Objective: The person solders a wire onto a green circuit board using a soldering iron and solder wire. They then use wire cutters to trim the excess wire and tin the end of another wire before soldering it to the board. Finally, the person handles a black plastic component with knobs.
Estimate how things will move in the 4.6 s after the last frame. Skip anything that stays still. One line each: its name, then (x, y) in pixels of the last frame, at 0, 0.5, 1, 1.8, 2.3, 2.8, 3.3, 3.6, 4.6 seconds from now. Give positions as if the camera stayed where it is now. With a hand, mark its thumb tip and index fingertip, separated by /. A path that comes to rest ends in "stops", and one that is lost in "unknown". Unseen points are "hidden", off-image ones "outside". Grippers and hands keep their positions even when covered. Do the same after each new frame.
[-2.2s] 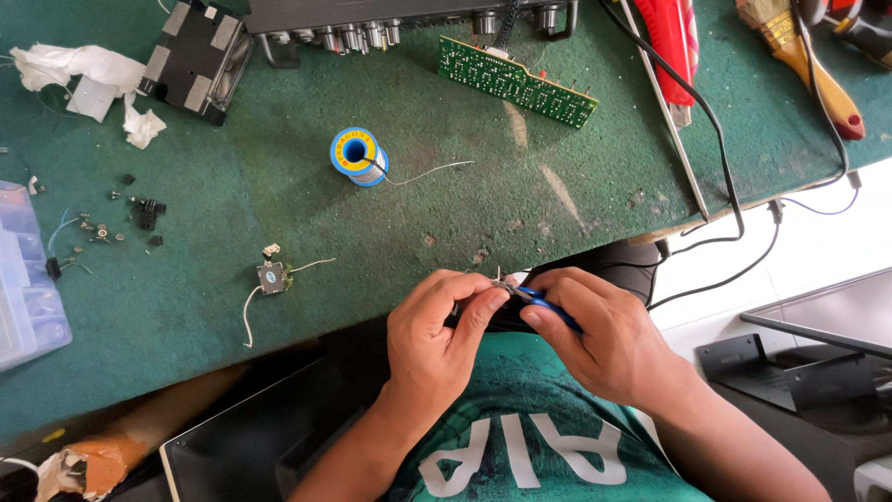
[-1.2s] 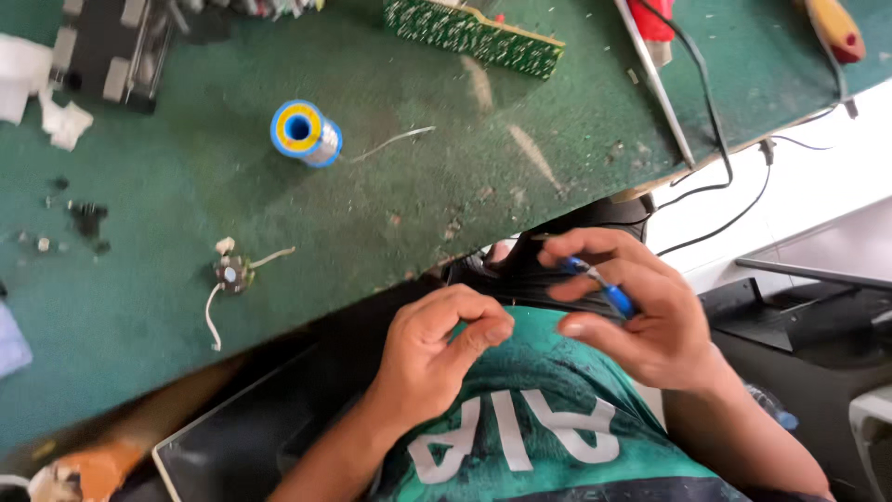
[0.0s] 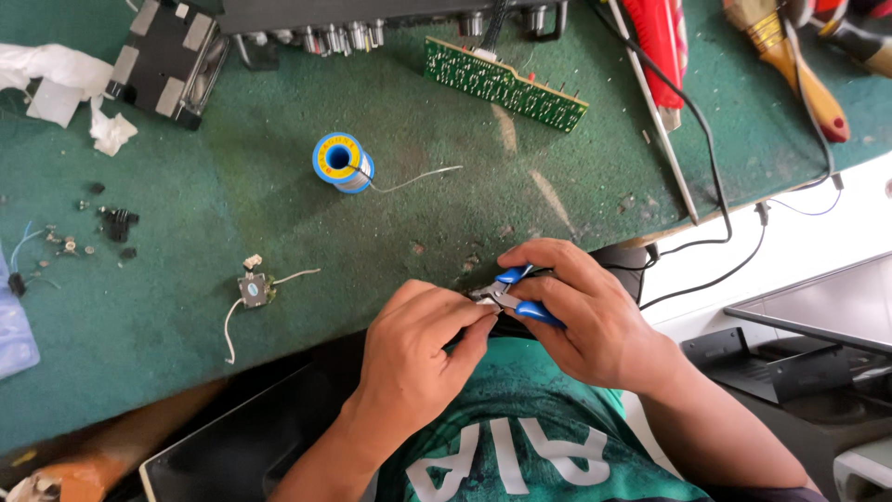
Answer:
blue-handled wire cutters: (513, 294) (722, 87) (724, 75) (724, 75) (724, 75) (724, 75) (724, 75) (724, 75) hidden
short white wire: (489, 303) (439, 246) (431, 237) (415, 228) (393, 154) (399, 204) (367, 221) (343, 233) (366, 303)
blue solder spool: (343, 163) (343, 163) (343, 163) (343, 163) (342, 153) (405, 174) (431, 203) (431, 192) (436, 179)
orange soldering iron: hidden hidden hidden hidden hidden (740, 216) (495, 134) (413, 132) (509, 342)
left hand: (490, 312)/(494, 309) (432, 256)/(432, 253) (423, 237)/(421, 232) (401, 229)/(396, 220) (381, 163)/(374, 159) (378, 182)/(377, 175) (394, 230)/(395, 228) (342, 251)/(341, 247) (363, 302)/(354, 312)
right hand: (521, 314)/(513, 297) (758, 78)/(726, 101) outside outside unknown

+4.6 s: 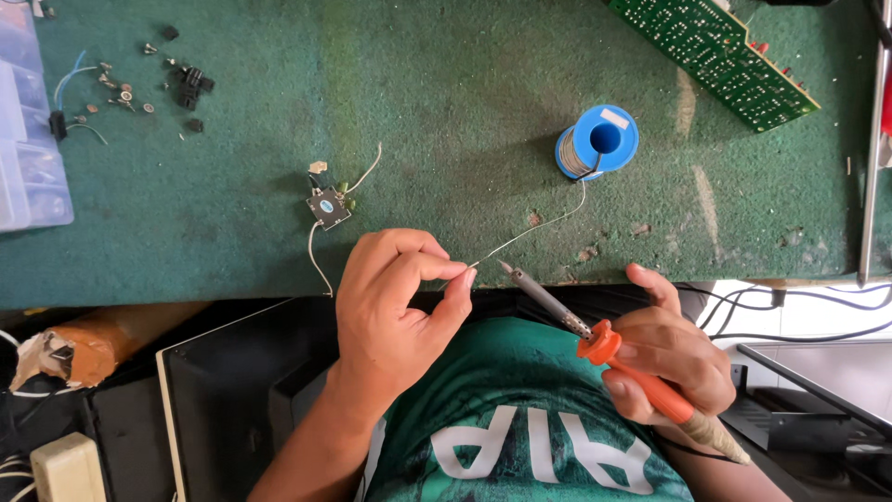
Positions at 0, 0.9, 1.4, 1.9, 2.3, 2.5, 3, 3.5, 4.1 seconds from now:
short white wire: (471, 266) (473, 265) (476, 263) (478, 261) (480, 259) (481, 258) (484, 259) (489, 260) (491, 261)
left hand: (467, 265)/(454, 273) (467, 263)/(457, 272) (470, 262)/(459, 271) (474, 260)/(462, 269) (476, 258)/(465, 267) (477, 258)/(464, 267) (479, 257)/(468, 269) stops
right hand: (618, 374)/(621, 355) (600, 371)/(608, 351) (602, 369)/(610, 352) stops

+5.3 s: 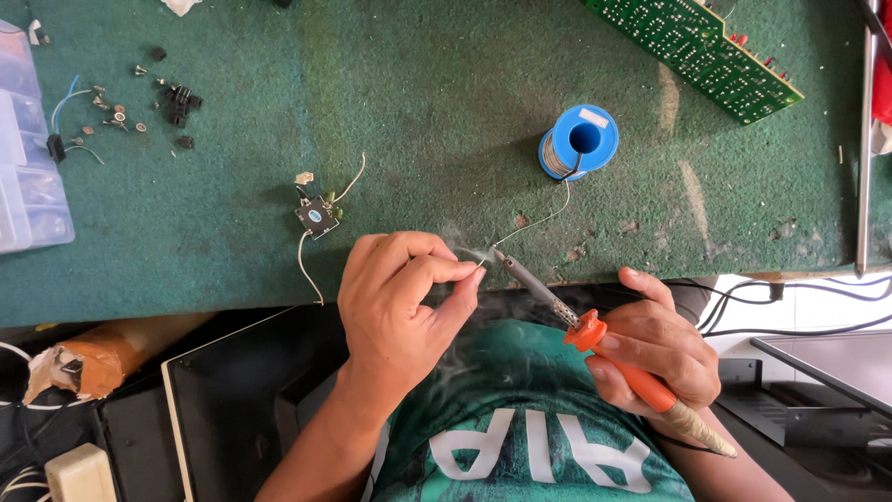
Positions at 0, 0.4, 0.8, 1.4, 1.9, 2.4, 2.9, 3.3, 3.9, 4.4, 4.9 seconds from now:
short white wire: (481, 264) (483, 262) (484, 261) (464, 252) (635, 158) (572, 84) (686, 58) (692, 83) stops
blue solder spool: (578, 144) (578, 144) (578, 144) (578, 144) (484, 120) (381, 94) (408, 105) stops
orange soldering iron: (601, 343) (603, 342) (604, 342) (664, 375) outside outside outside outside outside (802, 247) (796, 236)
green circuit board: (698, 50) (698, 50) (698, 50) (698, 50) (698, 50) (696, 47) (707, 58) (713, 58) (687, 67) (684, 72) (681, 77)
left hand: (473, 259)/(462, 276) (475, 257)/(465, 274) (477, 256)/(466, 271) (462, 261)/(451, 265) (616, 161)/(605, 159) (558, 87)/(540, 88) (682, 55)/(658, 63) (681, 81)/(673, 96) (678, 87)/(673, 102) (679, 87)/(678, 102) (678, 90)/(681, 100)
right hand: (597, 362)/(606, 346) (598, 360)/(605, 343) (600, 359)/(609, 341) (687, 410)/(687, 384) (859, 108)/outside (809, 89)/outside (815, 86)/outside (850, 75)/outside outside (799, 276)/(822, 246) (790, 260)/(806, 237)

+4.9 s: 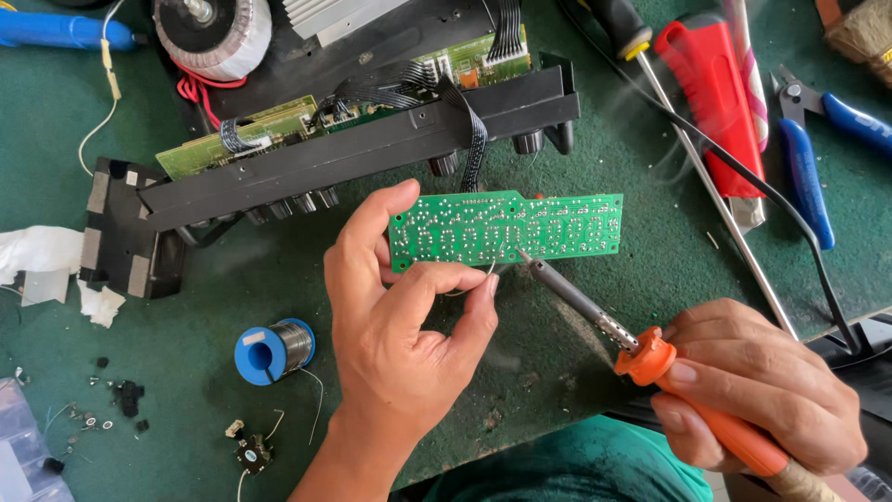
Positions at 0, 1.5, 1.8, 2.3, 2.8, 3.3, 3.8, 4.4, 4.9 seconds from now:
right hand: (666, 403)/(676, 369) (650, 408)/(651, 369) (661, 412)/(666, 371) (663, 402)/(673, 368) (663, 406)/(667, 369) (671, 399)/(680, 369) (668, 397)/(676, 363) stops

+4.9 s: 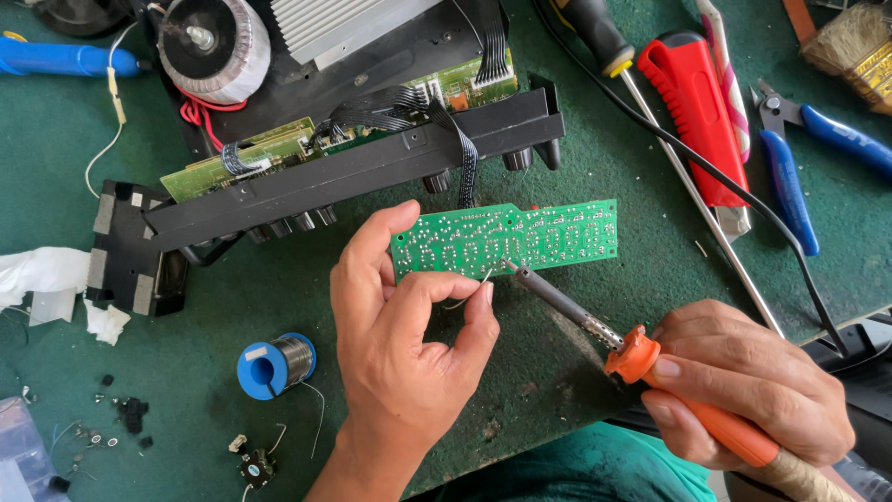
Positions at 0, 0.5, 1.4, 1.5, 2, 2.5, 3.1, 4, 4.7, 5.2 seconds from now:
left hand: (477, 282)/(471, 294) (478, 284)/(472, 295) (480, 285)/(485, 294) stops

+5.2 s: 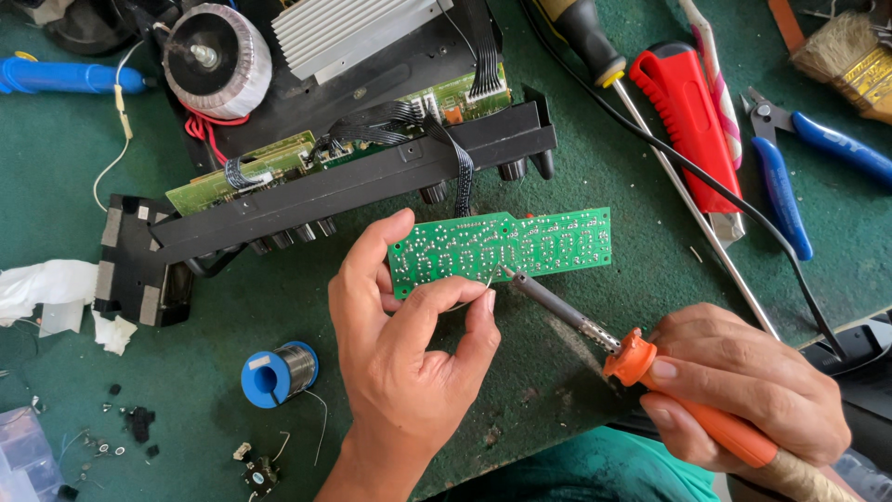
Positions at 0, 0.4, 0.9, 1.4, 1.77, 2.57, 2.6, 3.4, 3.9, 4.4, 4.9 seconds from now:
orange soldering iron: (649, 371) (649, 371) (654, 371) (654, 371) (658, 372) (646, 372) (647, 372) (714, 447) (686, 362) (664, 360) (653, 358)
left hand: (475, 289)/(481, 299) (475, 288)/(481, 297) (475, 289)/(481, 298) (471, 289)/(480, 294) (471, 288)/(475, 297) (475, 289)/(473, 299) (475, 289)/(472, 298) (472, 292)/(464, 306) (472, 292)/(466, 313) stops
right hand: (652, 401)/(660, 366) (652, 402)/(658, 368) (661, 408)/(661, 366) (658, 405)/(663, 369) (666, 410)/(668, 369) (652, 404)/(654, 368) (653, 406)/(655, 368) (736, 489)/(709, 451) (714, 396)/(705, 356) (678, 394)/(675, 353) (664, 393)/(660, 353)

